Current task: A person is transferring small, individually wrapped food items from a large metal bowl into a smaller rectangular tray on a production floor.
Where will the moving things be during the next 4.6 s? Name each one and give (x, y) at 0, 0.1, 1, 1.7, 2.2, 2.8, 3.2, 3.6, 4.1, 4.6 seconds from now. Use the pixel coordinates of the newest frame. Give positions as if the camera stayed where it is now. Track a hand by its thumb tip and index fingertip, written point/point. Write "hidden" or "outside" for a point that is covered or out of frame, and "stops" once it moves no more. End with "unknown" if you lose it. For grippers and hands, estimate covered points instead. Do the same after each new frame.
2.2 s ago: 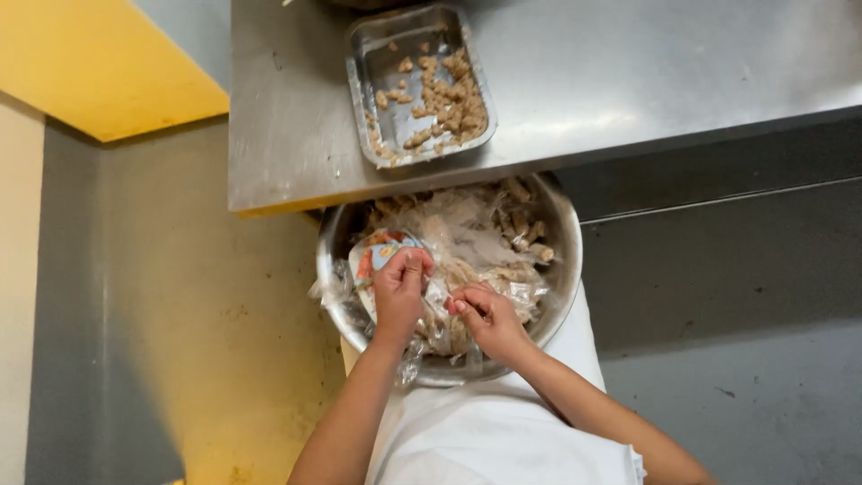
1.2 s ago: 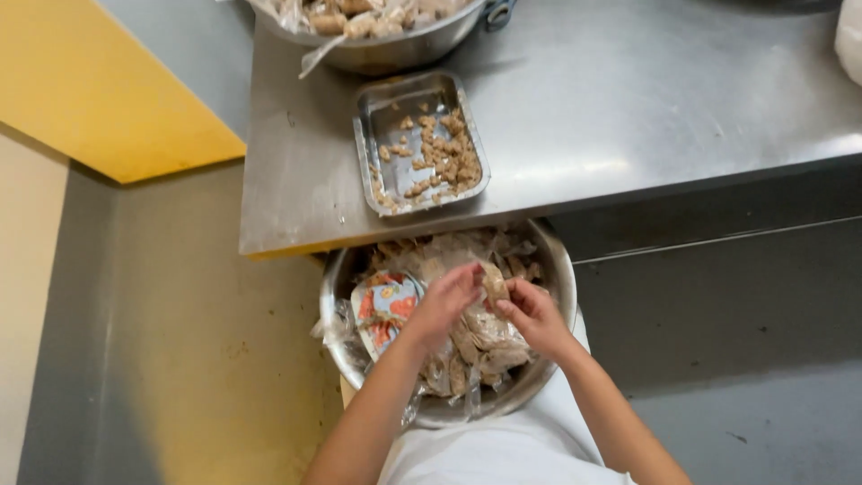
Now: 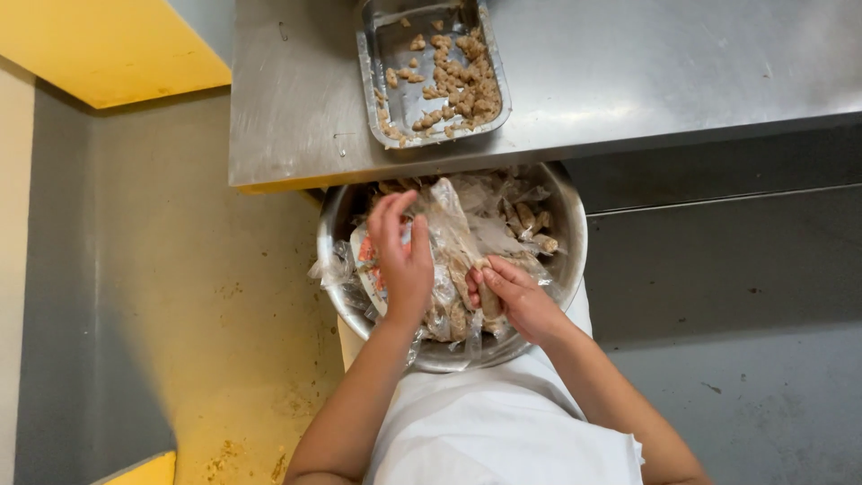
plastic-wrapped sausage: (489, 296) (489, 295) (592, 272) (459, 250) (463, 273) (471, 247) (471, 255) (477, 260) (469, 303) (471, 301)
small metal safety pin: (339, 143) (339, 143) (339, 143) (339, 143) (336, 151) (454, 233) (344, 148) (332, 129) stops
left hand: (422, 216)/(419, 196) (455, 252)/(474, 233) (392, 140)/(423, 94) (450, 251)/(456, 249) (349, 170)/(338, 134) (450, 228)/(466, 220) (362, 146)/(366, 143) (463, 247)/(465, 240) (462, 290)/(459, 286) (456, 287)/(458, 284)
right hand: (484, 269)/(477, 280) (482, 267)/(477, 283) (597, 246)/(574, 266) (477, 231)/(471, 229) (483, 252)/(481, 248) (486, 234)/(486, 234) (497, 240)/(495, 238) (498, 253)/(497, 249) (468, 285)/(474, 275) (471, 286)/(465, 281)

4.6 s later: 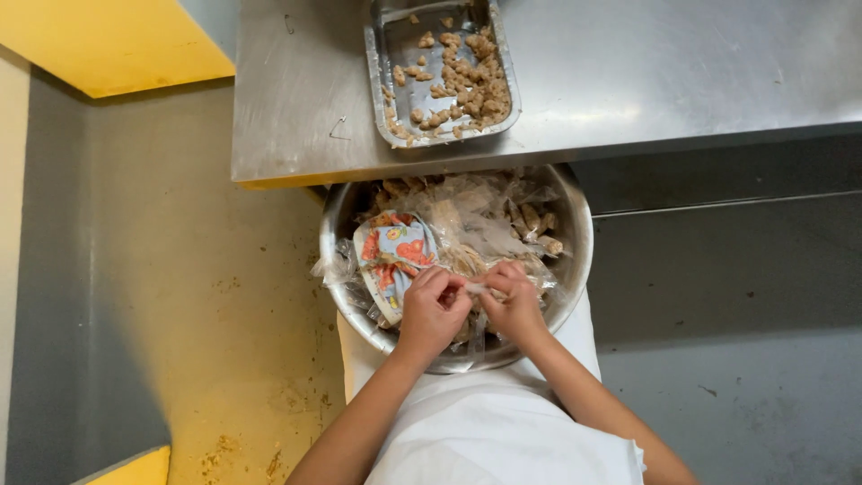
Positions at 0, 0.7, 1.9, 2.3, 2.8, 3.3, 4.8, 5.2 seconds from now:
plastic-wrapped sausage: hidden hidden (515, 257) (494, 281) (490, 291) (490, 249) (503, 292) (627, 289)
small metal safety pin: (338, 129) (338, 129) (338, 129) (338, 129) (340, 132) hidden (345, 171) (345, 171)
left hand: (462, 290)/(464, 288) (461, 266)/(471, 275) (523, 252)/(530, 241) (509, 222)/(522, 242) (363, 156)/(347, 135) (417, 204)/(434, 202) (495, 289)/(487, 280) (403, 158)/(433, 114)
right hand: (476, 289)/(471, 284) (459, 295)/(454, 298) (528, 234)/(525, 238) (502, 263)/(486, 268) (493, 279)/(493, 298) (509, 228)/(504, 229) (508, 280)/(506, 290) (627, 264)/(609, 273)

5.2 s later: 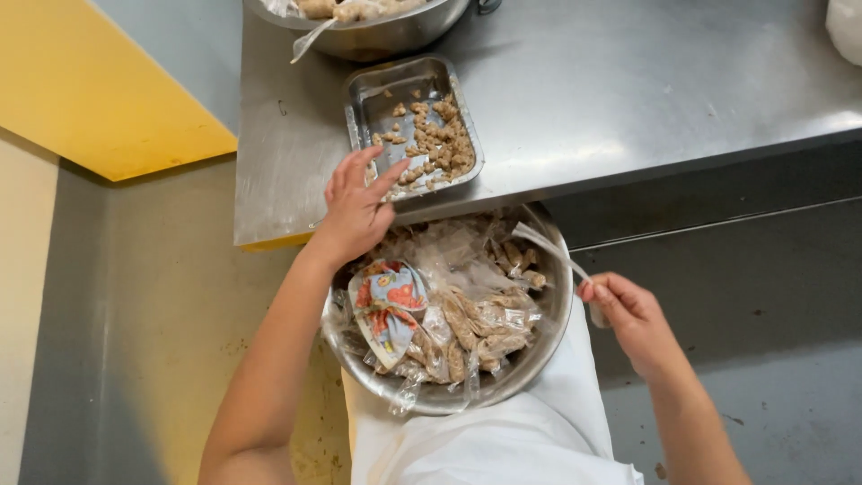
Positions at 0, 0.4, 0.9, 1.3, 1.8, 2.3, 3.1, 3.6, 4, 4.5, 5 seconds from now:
blue and orange patterned cloth: (391, 309) (391, 309) (391, 309) (391, 309) (391, 309) (391, 309) (391, 309) (391, 309) (391, 309) (441, 295) (473, 333)
plastic-wrapped sausage: (598, 310) (493, 348) (605, 277) (533, 297) (467, 354) (462, 344) (471, 347) (463, 353) (467, 359) (459, 339) (473, 350)
left hand: (384, 209)/(406, 169) (398, 216)/(394, 173) (397, 311)/(395, 300) (406, 302)/(382, 265) (454, 319)/(468, 327) (443, 318)/(455, 327) (466, 339)/(466, 337) (461, 332)/(464, 327) (462, 328)/(462, 339) (448, 334)/(441, 313) (444, 335)/(452, 332)
right hand: (594, 287)/(580, 297) (491, 327)/(489, 335) (637, 266)/(627, 262) (528, 282)/(524, 284) (454, 309)/(467, 320) (474, 317)/(475, 335) (481, 325)/(472, 323) (471, 333)/(469, 337) (462, 343)/(460, 351) (469, 326)/(461, 338) (468, 354)/(460, 351)

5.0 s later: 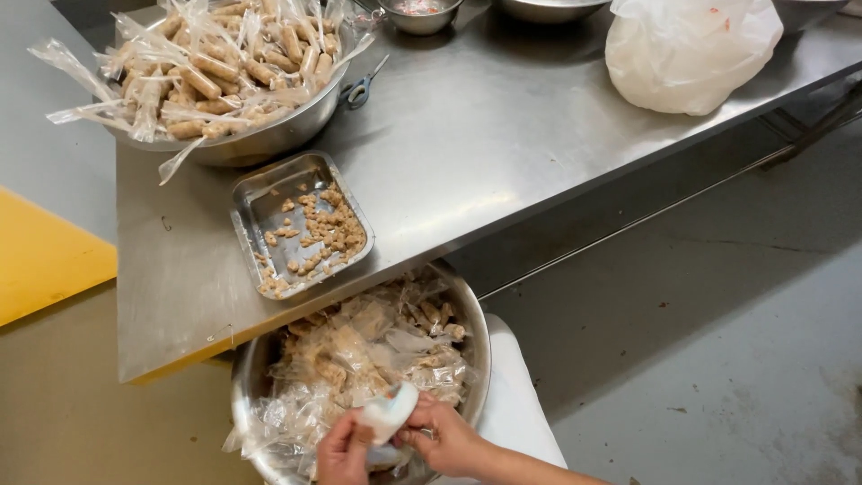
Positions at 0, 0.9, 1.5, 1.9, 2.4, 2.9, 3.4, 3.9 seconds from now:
blue and orange patterned cloth: (385, 415) (420, 371) (378, 433) (359, 431) (376, 381) stops
plastic-wrapped sausage: (400, 428) (434, 367) hidden hidden hidden hidden hidden hidden
plastic-wrapped sausage: hidden hidden hidden (374, 395) (381, 381) (385, 401) (387, 429) (413, 414)
left hand: (369, 421)/(378, 415) (429, 378)/(417, 346) (330, 288)/(321, 265) (368, 393)/(366, 394) (379, 364)/(383, 360) (359, 364)/(374, 369) (336, 361)/(349, 383) (417, 414)/(403, 409)
right hand: (395, 435)/(386, 434) (448, 350)/(443, 347) (403, 440)/(396, 416) (403, 407)/(389, 378) (391, 377)/(374, 369) (390, 387)/(381, 401) (376, 412)/(375, 430) (410, 400)/(418, 410)

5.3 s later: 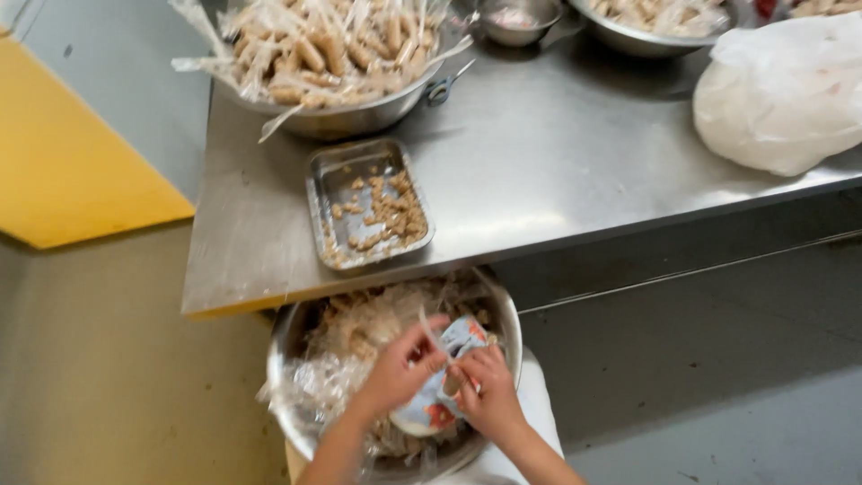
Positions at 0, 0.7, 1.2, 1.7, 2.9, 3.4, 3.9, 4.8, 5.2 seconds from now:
blue and orange patterned cloth: (446, 375) (446, 375) (443, 357) (445, 354) (445, 354) (445, 354) (464, 365) (416, 339) (420, 353)
plastic-wrapped sausage: (454, 381) (441, 412) (464, 397) (432, 402) (419, 405) (442, 419) (465, 391) (483, 381) hidden
left hand: (444, 355)/(446, 323) (431, 368)/(451, 362) (414, 373)/(414, 342) (433, 386)/(434, 379) (419, 402)/(426, 393) (434, 393)/(438, 392) (454, 385)/(452, 371) (462, 362)/(449, 319) (370, 200)/(362, 155)
right hand: (453, 369)/(451, 378) (452, 385)/(447, 383) (467, 380)/(464, 377) (440, 383)/(435, 383) (425, 395)/(426, 401) (437, 400)/(426, 394) (482, 378)/(471, 386) (496, 361)/(486, 357) (422, 402)/(407, 370)

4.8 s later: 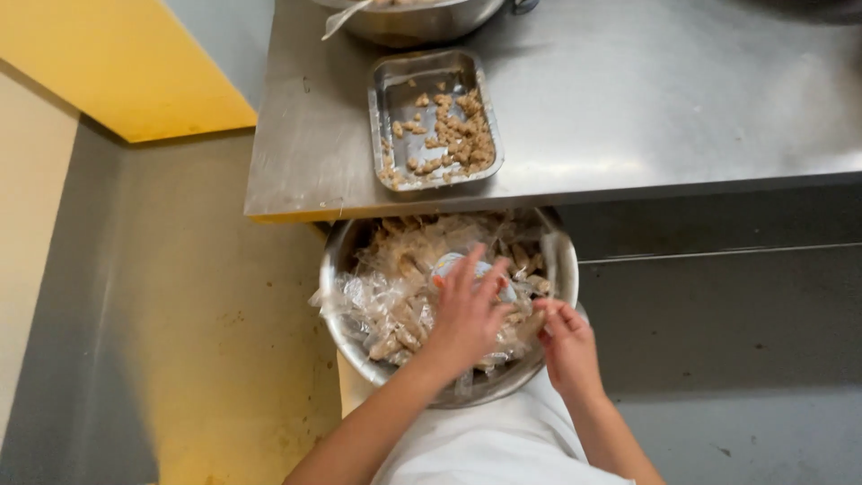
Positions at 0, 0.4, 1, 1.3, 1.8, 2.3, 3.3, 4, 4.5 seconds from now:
blue and orange patterned cloth: (470, 276) (470, 290) (481, 298) (474, 309) stops
plastic-wrapped sausage: hidden hidden hidden hidden (520, 289) (457, 356) (475, 286) (494, 305) (483, 328)
small metal safety pin: (335, 205) (335, 205) (335, 205) (335, 205) (335, 205) (335, 205) (335, 205) (346, 181) (335, 163)
left hand: (514, 306)/(507, 261) (437, 117)/(435, 58) (458, 264)/(455, 271) (463, 279)/(464, 270) (513, 284)/(511, 289) (432, 248)/(443, 267) (472, 286)/(473, 279) (355, 182)/(357, 180) (478, 276)/(476, 274)
right hand: (546, 309)/(536, 304) (464, 337)/(452, 304) (514, 292)/(505, 279) (489, 282)/(494, 254) (535, 290)/(524, 263) (469, 324)/(464, 340) (496, 273)/(490, 270) (510, 273)/(501, 283) (483, 284)/(473, 293)

